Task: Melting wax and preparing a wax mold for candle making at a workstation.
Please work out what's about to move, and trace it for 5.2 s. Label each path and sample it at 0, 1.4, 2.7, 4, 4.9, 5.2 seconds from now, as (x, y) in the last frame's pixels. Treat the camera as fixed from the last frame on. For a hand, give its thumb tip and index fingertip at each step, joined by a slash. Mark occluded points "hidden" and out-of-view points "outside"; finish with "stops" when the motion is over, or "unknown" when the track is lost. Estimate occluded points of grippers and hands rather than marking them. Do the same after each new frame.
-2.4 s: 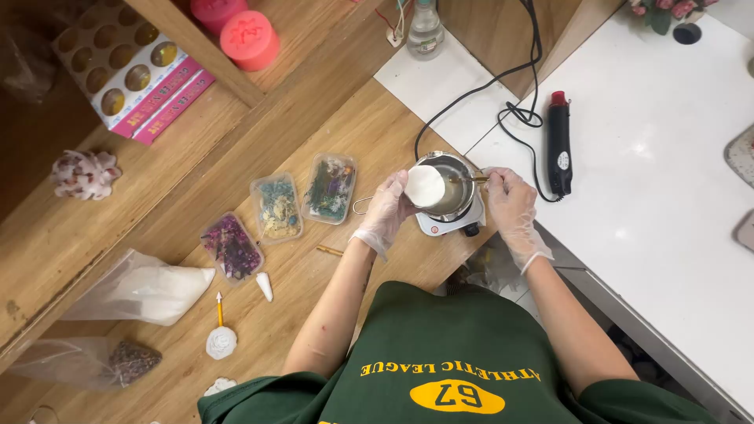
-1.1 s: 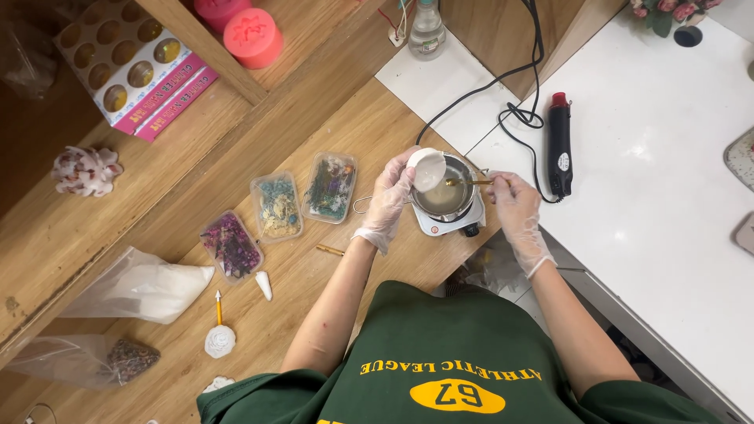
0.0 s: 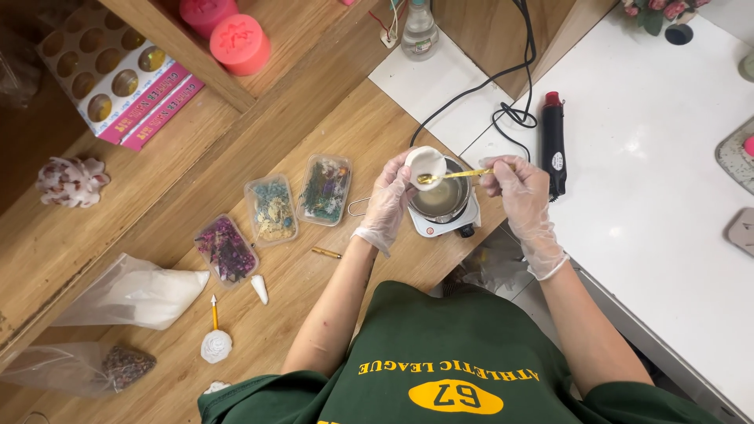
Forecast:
white round wax mold: (425, 167) (419, 188) (425, 188) (415, 177) (423, 191) (422, 195)
long gold spoon: (457, 174) (464, 175) (472, 177) (491, 173) (458, 177) (457, 174)
left hand: (407, 165)/(415, 153) (398, 170)/(415, 178) (415, 160)/(421, 176) (401, 162)/(405, 165) (403, 173)/(419, 175) (406, 171)/(422, 176)
right hand: (498, 162)/(485, 166) (505, 164)/(493, 164) (513, 165)/(501, 167) (524, 166)/(510, 166) (487, 168)/(476, 168) (488, 163)/(478, 163)

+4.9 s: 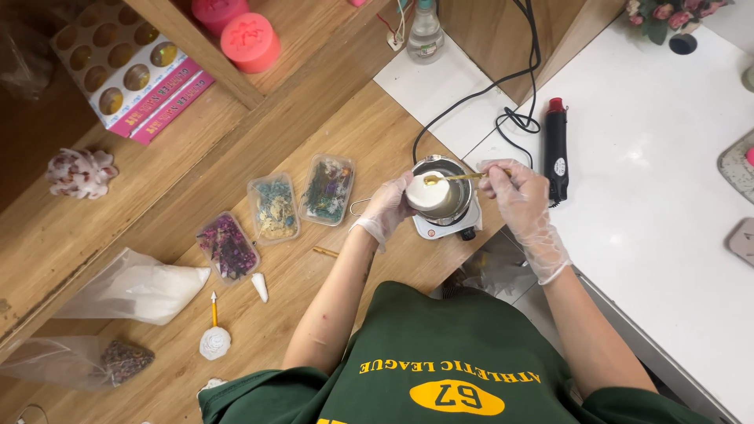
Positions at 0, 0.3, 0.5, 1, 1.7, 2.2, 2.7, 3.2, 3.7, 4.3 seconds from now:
white round wax mold: (428, 191) (427, 195) (427, 197) (429, 197) (440, 157) (434, 154) (437, 160) stops
long gold spoon: (464, 177) (463, 174) (457, 177) (454, 178) (474, 170) (468, 173) (475, 164) (473, 167) (481, 176) (500, 178)
left hand: (409, 172)/(425, 174) (412, 170)/(427, 175) (415, 168)/(430, 172) (414, 158)/(432, 172) (417, 161)/(429, 157) (413, 162)/(420, 155) (417, 157)/(423, 159) (415, 154)/(421, 156) (415, 160)/(420, 155) (423, 161)/(427, 150)
right hand: (494, 168)/(483, 169) (495, 164)/(485, 163) (490, 166)/(479, 166) (487, 168)/(477, 169) (519, 163)/(505, 165) (510, 164)/(497, 168) (517, 160)/(504, 161) (517, 165)/(505, 165) (525, 175)/(514, 174) (545, 178)/(534, 178)

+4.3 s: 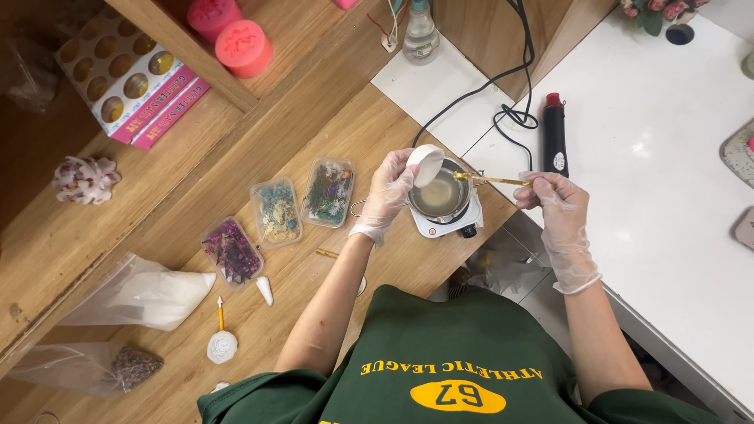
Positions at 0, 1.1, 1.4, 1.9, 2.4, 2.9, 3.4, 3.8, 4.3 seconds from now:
long gold spoon: (492, 179) (463, 189) (460, 180) (466, 178) (470, 189) (464, 179) (458, 182) (463, 183) (470, 182)
left hand: (415, 165)/(420, 154) (418, 167)/(419, 167) (401, 166)/(409, 167) (399, 163)/(410, 167) (405, 164)/(413, 163) (412, 170)/(413, 162) (392, 166)/(400, 167) (396, 163)/(406, 164) (410, 171)/(410, 160)
right hand: (536, 177)/(525, 178) (482, 183)/(471, 183) (503, 175)/(491, 177) (510, 175)/(498, 176) (509, 180)/(498, 183) (480, 176)/(474, 175) (499, 177)/(487, 177) stops

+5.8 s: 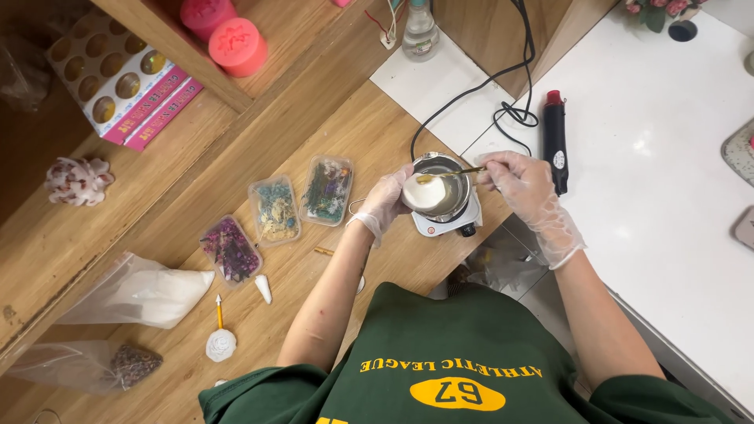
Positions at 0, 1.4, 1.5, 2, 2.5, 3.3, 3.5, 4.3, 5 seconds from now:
white round wax mold: (424, 191) (426, 179) (427, 177) (425, 172) (437, 164) (421, 166) (422, 161) (425, 161) (428, 164)
long gold spoon: (454, 173) (466, 170) (465, 172) (473, 185) (477, 186) (468, 188) (467, 191) hidden hidden
left hand: (406, 164)/(420, 167) (419, 161)/(419, 163) (424, 161)/(421, 163) (416, 157)/(415, 156) (434, 164)/(430, 143) (398, 155)/(413, 160) (396, 152)/(414, 156) (400, 159)/(413, 156) (405, 164)/(421, 160)
right hand: (491, 165)/(480, 163) (506, 163)/(495, 164) (504, 165)/(494, 166) (513, 178)/(502, 179) (511, 181)/(501, 182) (487, 183)/(482, 185) (484, 184)/(479, 186) (449, 188)/(442, 180) (447, 184)/(445, 178)

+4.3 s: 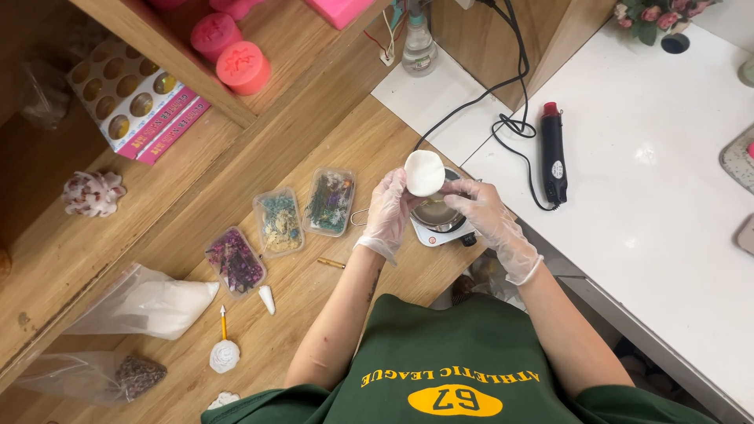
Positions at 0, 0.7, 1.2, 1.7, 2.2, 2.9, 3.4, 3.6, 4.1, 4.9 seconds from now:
white round wax mold: (424, 173) (428, 176) (427, 173) (421, 173) (387, 192) (327, 258) outside outside outside outside
wooden-handled needle tool: (332, 263) (332, 263) (332, 263) (332, 263) (332, 263) (332, 263) (332, 263) (332, 263) (334, 275) (432, 351)
left hand: (400, 170)/(412, 168) (405, 176)/(421, 172) (403, 170)/(416, 171) (394, 172)/(408, 172) (364, 197)/(377, 191) (295, 270)/(316, 248) outside outside outside outside/(180, 383)
right hand: (447, 199)/(441, 191) (446, 195)/(444, 190) (451, 192)/(445, 187) (449, 190)/(442, 188) (437, 198)/(444, 204) (436, 189)/(439, 189) (371, 258)/(370, 264) (319, 317)/(320, 318) (324, 300)/(340, 287) (378, 396)/(368, 377)

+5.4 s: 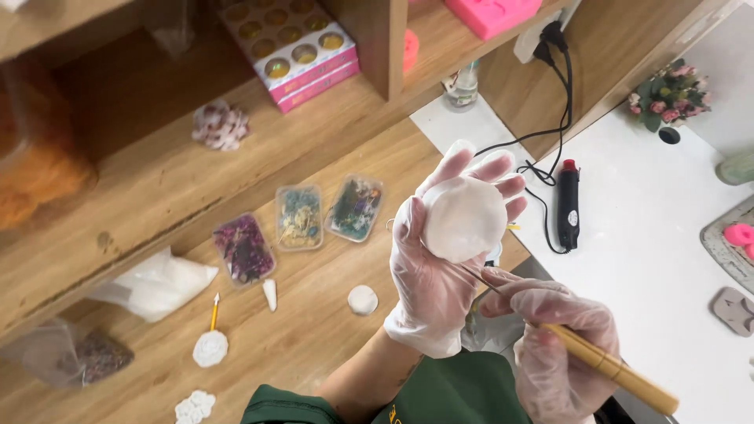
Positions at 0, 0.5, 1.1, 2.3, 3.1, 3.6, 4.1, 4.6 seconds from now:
white round wax mold: (463, 219) (441, 183) (422, 180) (431, 193) (430, 190) stops
wooden-handled needle tool: (577, 345) (542, 304) (526, 298) (531, 324) (547, 310) (546, 288) (547, 278) (556, 267)
left hand: (405, 196)/(467, 149) (390, 169)/(442, 123) (372, 169)/(416, 126) (366, 190)/(433, 143) (372, 180)/(431, 134) (371, 170)/(420, 131) (379, 165)/(419, 135) (384, 163)/(429, 140)
right hand: (544, 339)/(544, 316) (505, 285)/(509, 270) (480, 272)/(486, 262) (512, 306)/(509, 300) (507, 288)/(517, 272) (509, 268)/(516, 259) (512, 258)/(516, 252) (531, 249)/(531, 248)

